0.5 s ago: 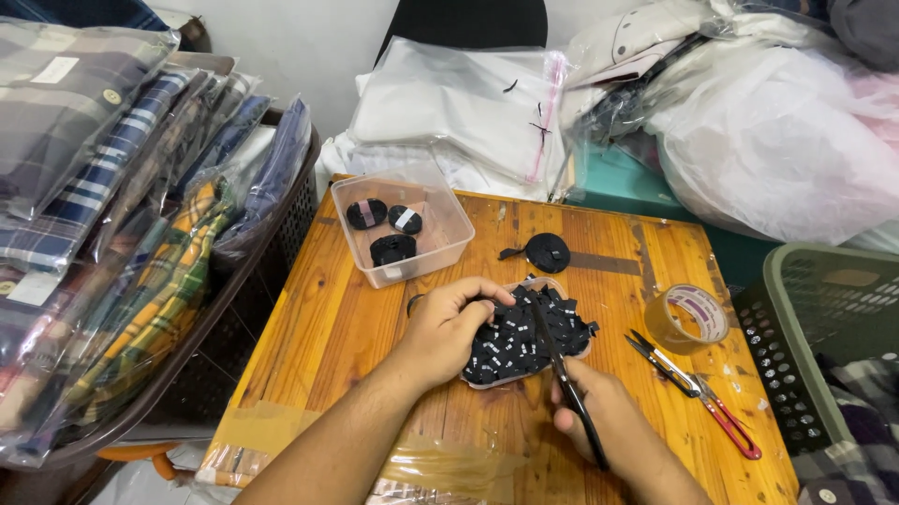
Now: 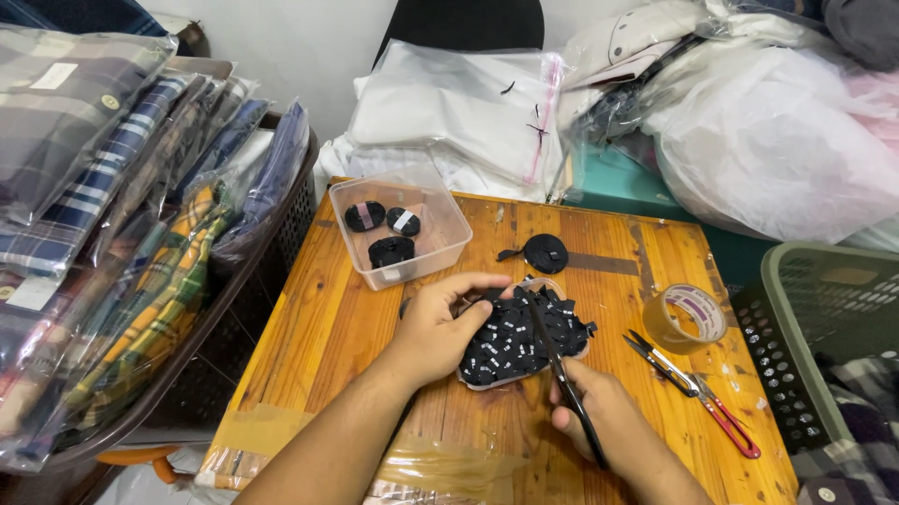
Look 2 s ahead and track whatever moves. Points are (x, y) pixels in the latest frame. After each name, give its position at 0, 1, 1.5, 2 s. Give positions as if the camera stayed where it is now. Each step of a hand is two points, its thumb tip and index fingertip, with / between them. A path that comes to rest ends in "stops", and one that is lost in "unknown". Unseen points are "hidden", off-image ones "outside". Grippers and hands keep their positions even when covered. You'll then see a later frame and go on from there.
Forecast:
long black label ribbon strip: (480, 296) (433, 400) (427, 418) (425, 414)
left hand: (488, 304)/(509, 282) (484, 295)/(489, 294) (507, 309)/(507, 314) (513, 313)/(512, 318)
right hand: (546, 409)/(559, 406) (563, 428)/(552, 411) (565, 430)/(551, 412) (563, 420)/(549, 408)

